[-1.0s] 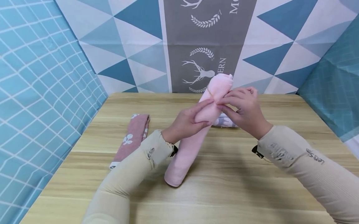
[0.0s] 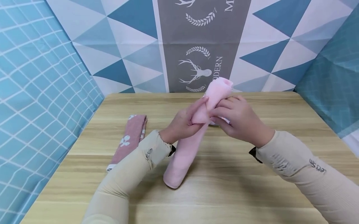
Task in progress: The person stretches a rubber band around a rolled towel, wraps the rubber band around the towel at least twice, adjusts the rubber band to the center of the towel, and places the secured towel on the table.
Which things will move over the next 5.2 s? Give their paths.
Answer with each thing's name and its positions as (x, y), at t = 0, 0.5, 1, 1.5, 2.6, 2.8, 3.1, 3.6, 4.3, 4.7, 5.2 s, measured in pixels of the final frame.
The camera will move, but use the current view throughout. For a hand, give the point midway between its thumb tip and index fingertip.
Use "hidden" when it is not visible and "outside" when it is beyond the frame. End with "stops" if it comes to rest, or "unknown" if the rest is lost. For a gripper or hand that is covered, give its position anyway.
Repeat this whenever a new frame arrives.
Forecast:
light pink rolled towel: (196, 133) (201, 131) (204, 132) (204, 132) (205, 131) (202, 129) (198, 133) (197, 134) (190, 127) (190, 126) (202, 139)
yellow rubber band: (208, 112) (217, 112) (215, 117) (216, 115) (214, 104) (214, 102) (210, 118) (208, 109) (203, 101) (197, 98) (219, 104)
left hand: (203, 111) (204, 117) (205, 121) (205, 119) (205, 119) (203, 113) (205, 112) (199, 113) (192, 103) (187, 101) (210, 113)
right hand: (208, 114) (225, 102) (224, 108) (227, 102) unknown

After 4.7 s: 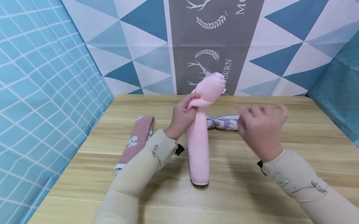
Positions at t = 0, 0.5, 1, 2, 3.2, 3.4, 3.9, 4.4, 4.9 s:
light pink rolled towel: (198, 129) (210, 142) (200, 129) (191, 131) (203, 150) (202, 149) (210, 145) (207, 139) (204, 133)
yellow rubber band: (206, 101) (228, 107) (205, 106) (201, 109) hidden hidden (233, 131) (225, 119) (214, 107)
left hand: (196, 103) (219, 116) (200, 100) (195, 104) (223, 131) (222, 132) (217, 135) unknown

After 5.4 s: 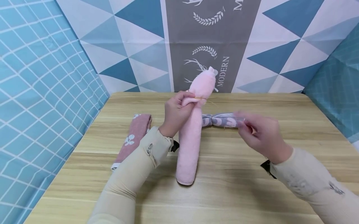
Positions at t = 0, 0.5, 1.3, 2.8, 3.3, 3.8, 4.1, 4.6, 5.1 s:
light pink rolled towel: (191, 126) (192, 132) (189, 130) (194, 140) (201, 142) (201, 148) (200, 146) (200, 146) (208, 141)
yellow rubber band: (200, 98) (201, 105) (199, 105) (210, 114) (216, 118) (224, 126) (229, 130) (226, 134) (220, 118)
left hand: (195, 99) (195, 104) (192, 104) (204, 113) (212, 119) (221, 130) (219, 127) (212, 135) (210, 121)
right hand: (235, 121) (233, 130) (241, 121) (236, 118) (214, 126) (228, 135) (223, 133) (231, 133) (222, 120)

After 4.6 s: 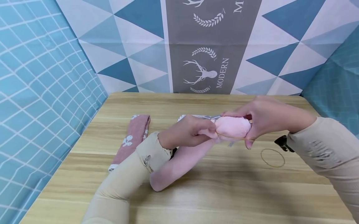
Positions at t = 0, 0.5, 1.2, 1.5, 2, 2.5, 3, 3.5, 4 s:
light pink rolled towel: (200, 148) (208, 142) (213, 136) (213, 138) (213, 144) (221, 138) (222, 140) (218, 140) (218, 144)
yellow rubber band: (225, 136) (221, 119) (221, 105) (218, 106) (212, 109) (207, 116) (207, 127) (200, 122) (196, 129)
left hand: (212, 136) (211, 122) (213, 110) (211, 109) (206, 114) (201, 108) (200, 124) (189, 119) (182, 127)
right hand: (231, 135) (222, 121) (227, 105) (222, 111) (216, 114) (212, 117) (211, 123) (213, 140) (214, 138)

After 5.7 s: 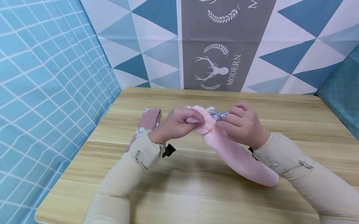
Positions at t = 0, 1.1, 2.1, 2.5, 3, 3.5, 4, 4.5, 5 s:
light pink rolled towel: (229, 149) (229, 154) (227, 151) (227, 148) (232, 147) (230, 136) (228, 136) (225, 140) (228, 145)
yellow rubber band: (210, 131) (208, 134) (223, 133) (224, 127) (223, 128) (223, 130) (220, 128) (210, 130) (212, 131)
left hand: (197, 122) (198, 119) (204, 129) (207, 121) (215, 112) (202, 112) (207, 127) (199, 125) (205, 123)
right hand: (215, 124) (216, 134) (226, 141) (221, 136) (216, 129) (226, 138) (223, 124) (216, 128) (211, 135)

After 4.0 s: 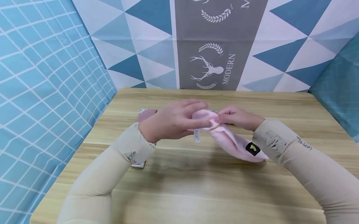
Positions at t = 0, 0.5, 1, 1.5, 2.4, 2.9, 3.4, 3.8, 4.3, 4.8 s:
light pink rolled towel: (223, 134) (220, 139) (223, 144) (213, 134) (215, 123) (209, 128) (207, 132) (206, 132) (217, 124) (214, 126)
yellow rubber band: (215, 127) (204, 129) (207, 131) (210, 135) (213, 114) (204, 120) (203, 125) (206, 129) (217, 124) hidden
left hand: (202, 127) (194, 125) (199, 123) (185, 111) (191, 118) (189, 113) (191, 103) (182, 92) (180, 95) (183, 98)
right hand: (218, 123) (210, 127) (206, 135) (218, 139) (216, 121) (206, 119) (207, 121) (213, 132) (220, 122) (202, 121)

